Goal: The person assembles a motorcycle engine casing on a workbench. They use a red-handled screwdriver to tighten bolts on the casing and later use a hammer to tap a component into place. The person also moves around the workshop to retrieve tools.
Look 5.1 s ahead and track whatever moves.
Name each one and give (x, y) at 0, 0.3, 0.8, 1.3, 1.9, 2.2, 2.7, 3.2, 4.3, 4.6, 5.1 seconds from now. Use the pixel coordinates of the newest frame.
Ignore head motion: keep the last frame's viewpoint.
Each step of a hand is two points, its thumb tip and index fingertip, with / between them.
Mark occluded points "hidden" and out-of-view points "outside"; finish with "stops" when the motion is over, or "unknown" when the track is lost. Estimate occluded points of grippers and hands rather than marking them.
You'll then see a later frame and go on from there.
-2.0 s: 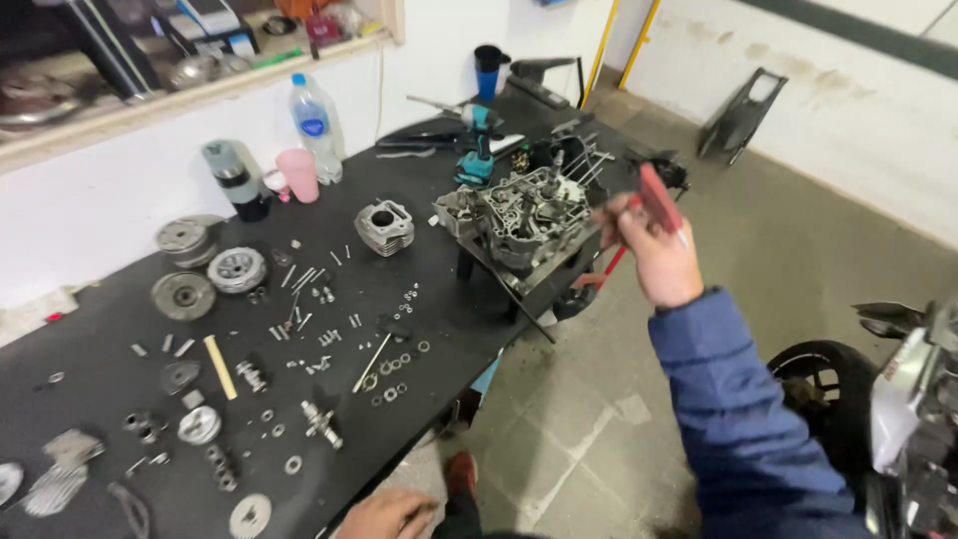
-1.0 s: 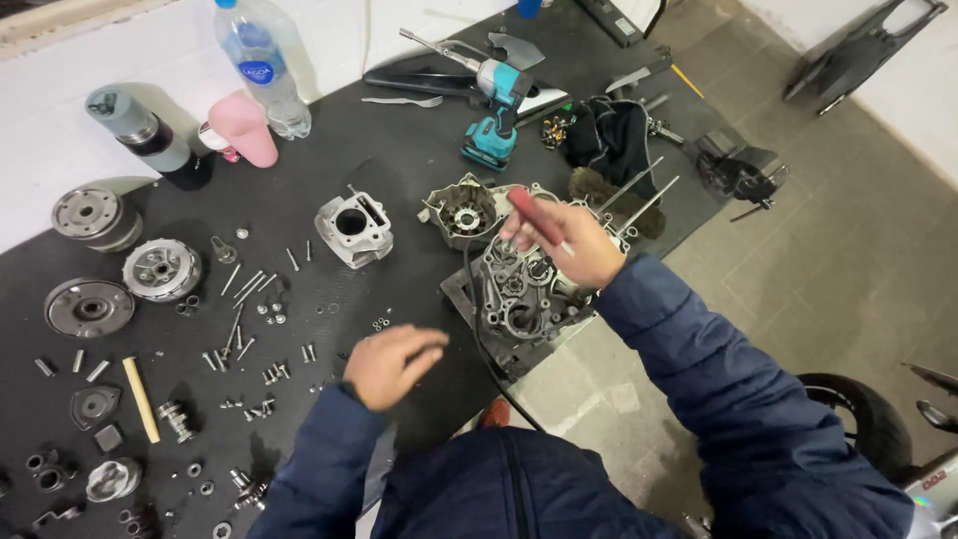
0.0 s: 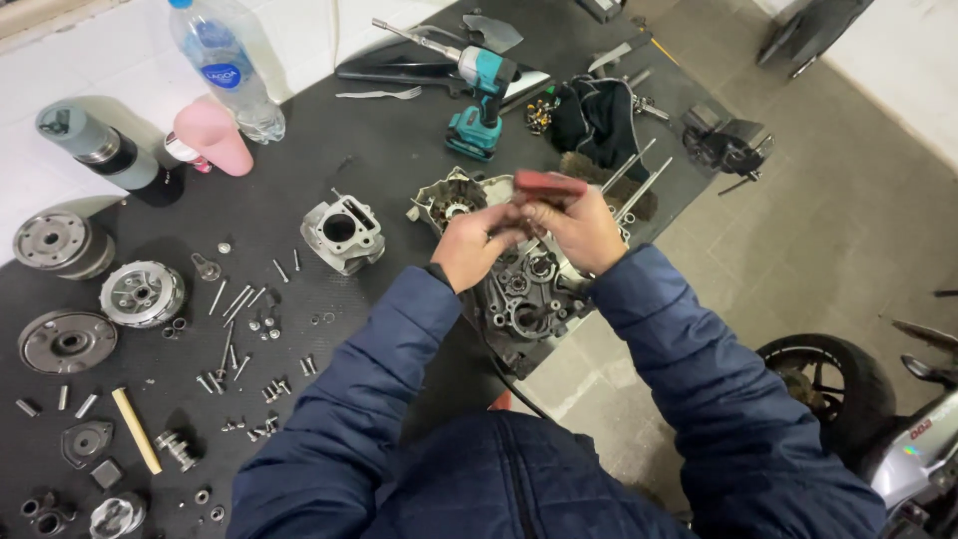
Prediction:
red T-handle hex wrench: (545, 187) (544, 189) (538, 186) (528, 190) (507, 196) (542, 212) (526, 209) (512, 199) (508, 188) (485, 232) (494, 236)
left hand: (521, 237)/(524, 217) (522, 232)/(521, 222) (520, 236)/(513, 224) (516, 232)/(524, 218) (512, 237)/(518, 236) (516, 240)/(521, 240) (507, 235)/(509, 237) (502, 233)/(505, 237) (506, 218)/(488, 156) (483, 238)/(483, 213) (484, 242)/(471, 225)
right hand: (525, 208)/(518, 188) (514, 215)/(514, 208) (514, 222)/(512, 194) (519, 217)/(506, 191) (564, 186)/(491, 188) (554, 193)/(522, 186) (531, 212)/(548, 191) (509, 211)/(538, 194) (490, 211)/(495, 155) (614, 173)/(623, 150) (529, 228)/(538, 205)

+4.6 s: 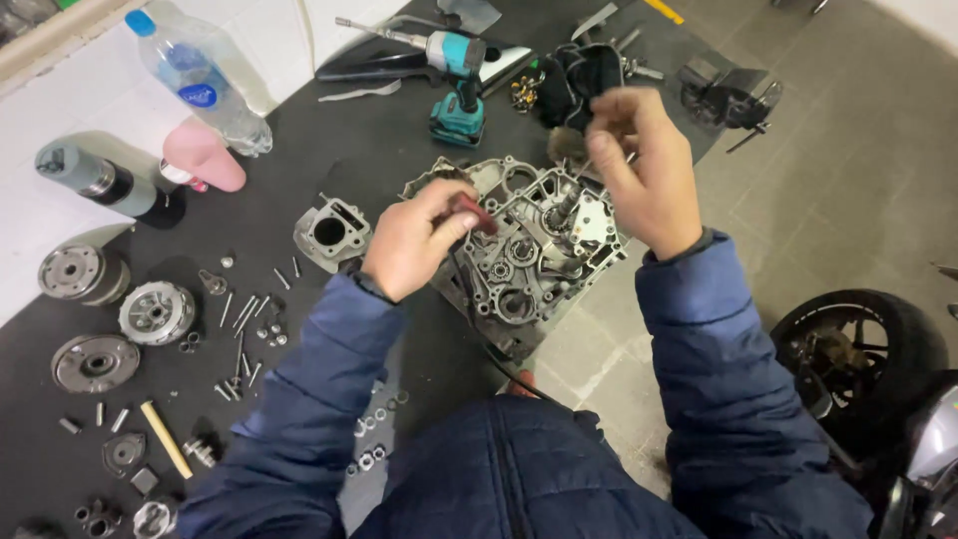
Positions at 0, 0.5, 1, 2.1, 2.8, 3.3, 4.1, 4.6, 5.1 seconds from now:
red T-handle hex wrench: (473, 213) (485, 216) (484, 210) (487, 202) (482, 205) (484, 202) (344, 321) (311, 389) (351, 351)
left hand: (472, 219)/(469, 194) (477, 223)/(463, 207) (487, 228)/(467, 216) (485, 214)/(464, 198) (493, 209)/(469, 204) (489, 210)/(477, 192) (365, 325)/(353, 307) (378, 363)/(371, 345) (385, 380)/(378, 353)
right hand: (594, 134)/(602, 107) (521, 202)/(528, 177) (523, 197)/(527, 187) (535, 191)/(538, 186) (543, 177)/(537, 204) (546, 172)/(540, 205) (571, 225)/(568, 182) (622, 384)/(620, 380) (642, 427)/(640, 420)

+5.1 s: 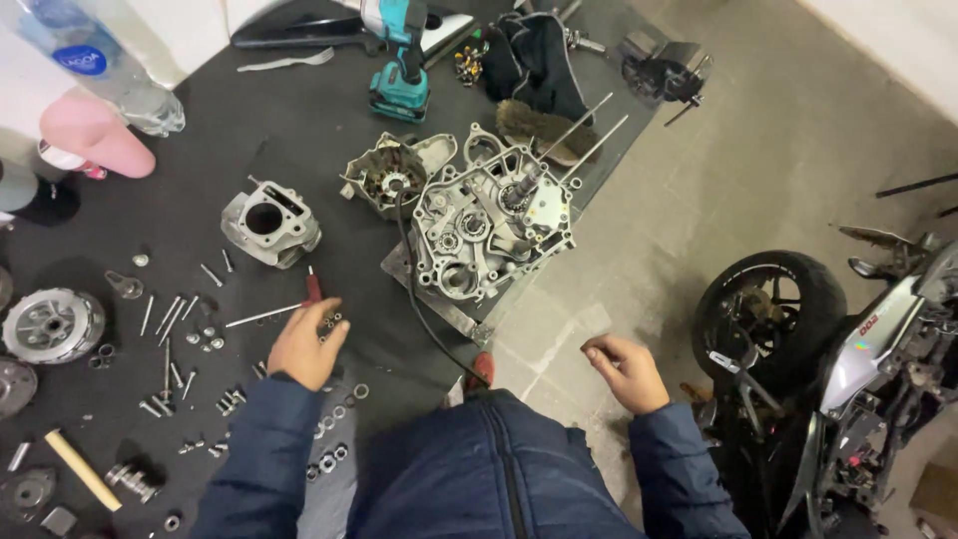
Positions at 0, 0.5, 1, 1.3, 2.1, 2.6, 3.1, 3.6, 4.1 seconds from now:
red T-handle hex wrench: (304, 298) (308, 246) stops
silver engine crankcase: (491, 220) (491, 220) (442, 218) (442, 219) (437, 214) (432, 200) (416, 192) (408, 160) (409, 150)
left hand: (343, 324)/(334, 298) (384, 334)/(375, 314) (356, 298)/(359, 295) (373, 291)/(367, 297) (349, 282)/(365, 263) (326, 269)/(351, 250) (309, 268)/(332, 245) (284, 242)/(303, 230) (323, 276)/(324, 223)
right hand: (591, 349)/(588, 344) (606, 257)/(600, 252) (543, 108)/(527, 87) (508, 152)/(491, 145) (501, 150)/(471, 150) (501, 141)/(470, 142) (496, 153)/(465, 144) (491, 173)/(463, 146) (500, 110)/(465, 77)

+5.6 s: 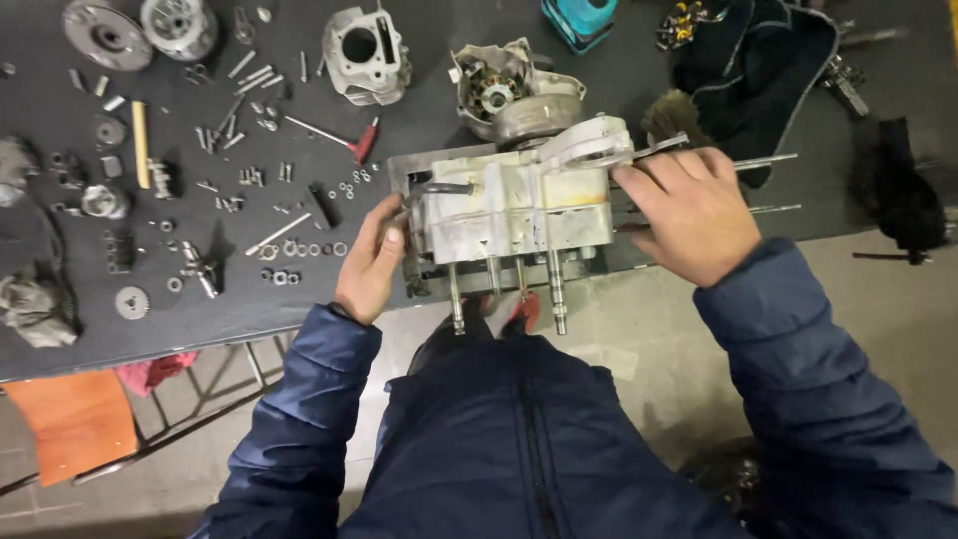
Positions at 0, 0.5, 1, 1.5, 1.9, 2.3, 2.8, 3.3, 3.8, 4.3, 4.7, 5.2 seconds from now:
silver engine crankcase: (516, 205) (534, 207) (545, 223) (551, 237) (550, 250) (555, 246) (558, 243) (563, 244) (565, 237) (565, 237) (564, 237) (590, 241)
left hand: (393, 227)/(396, 198) (425, 248)/(424, 204) (426, 254)/(439, 205) (430, 227)/(445, 208) (473, 206)/(484, 204) (473, 206)/(485, 205) (471, 202)/(484, 197) (468, 207)/(485, 194) (465, 209)/(487, 194) (466, 209)/(487, 194) (469, 210)/(489, 194) (440, 150)/(465, 141)
right hand: (639, 235)/(620, 169) (524, 344)/(533, 315) (544, 268)/(531, 281) (524, 295)/(543, 290) (528, 305)/(538, 307) (559, 325)/(523, 323) (502, 341)/(481, 355) (529, 324)/(550, 320) (547, 300)/(538, 306) (548, 299)/(547, 299) (546, 305)/(552, 306) (568, 301)/(571, 306)

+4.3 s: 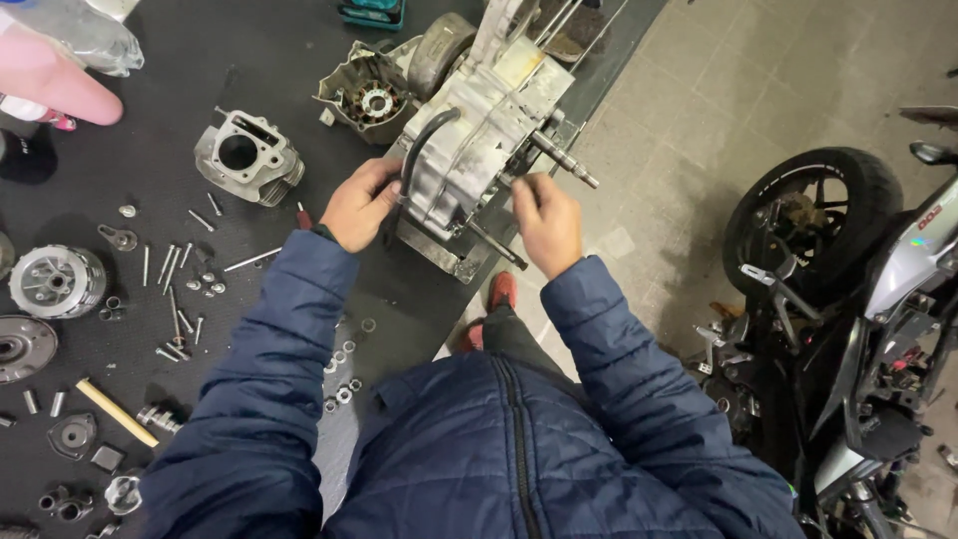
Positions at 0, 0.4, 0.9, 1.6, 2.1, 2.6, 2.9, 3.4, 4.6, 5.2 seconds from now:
silver engine crankcase: (482, 132) (480, 131) (499, 118) (481, 116) (478, 118) (481, 116) (480, 114) (482, 110) (477, 117) (476, 122)
left hand: (397, 188)/(402, 165) (401, 187)/(404, 164) (336, 163)/(348, 143) (423, 115)/(431, 120) (421, 113)/(428, 124) (419, 108)/(428, 124) (421, 105)/(430, 120) (417, 105)/(426, 123) (405, 112)/(411, 128) (393, 109)/(413, 121)
right hand: (516, 186)/(518, 189) (517, 186)/(525, 188) (534, 175)/(541, 179) (543, 161)/(534, 200) (518, 171)/(532, 175) (522, 168)/(524, 193) (517, 175)/(530, 176) (530, 164)/(525, 191) (518, 173)/(520, 194) (508, 173)/(518, 196)

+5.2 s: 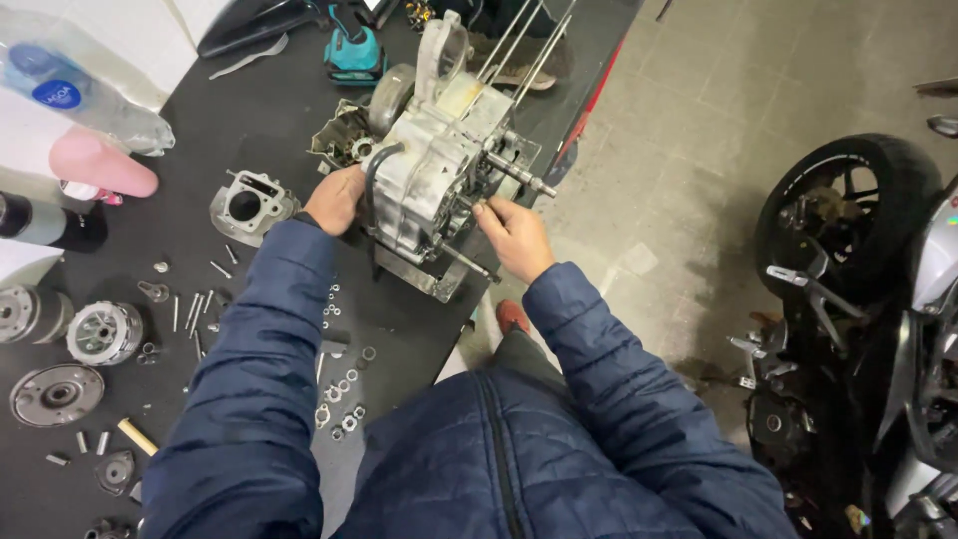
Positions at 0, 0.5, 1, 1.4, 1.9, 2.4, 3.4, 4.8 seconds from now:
red T-handle hex wrench: (258, 296) (258, 296) (258, 296) (258, 296) (258, 296) (268, 280) (308, 340) (413, 224)
silver engine crankcase: (437, 168) (434, 159) (434, 165) (431, 156) (420, 122) (422, 161) (422, 161) (407, 176)
left hand: (367, 171)/(389, 177) (362, 167)/(386, 175) (363, 168)/(386, 161) (312, 196)/(315, 188) (129, 411)/(135, 414) (297, 277)/(297, 274) (344, 356)/(340, 334) (379, 233)/(345, 186)
right hand: (478, 208)/(494, 227) (479, 198)/(478, 224) (473, 206)/(480, 200) (482, 204)/(497, 197) (497, 136)/(507, 161) (564, 186)/(548, 216) (410, 369)/(387, 320) (451, 236)/(449, 227)

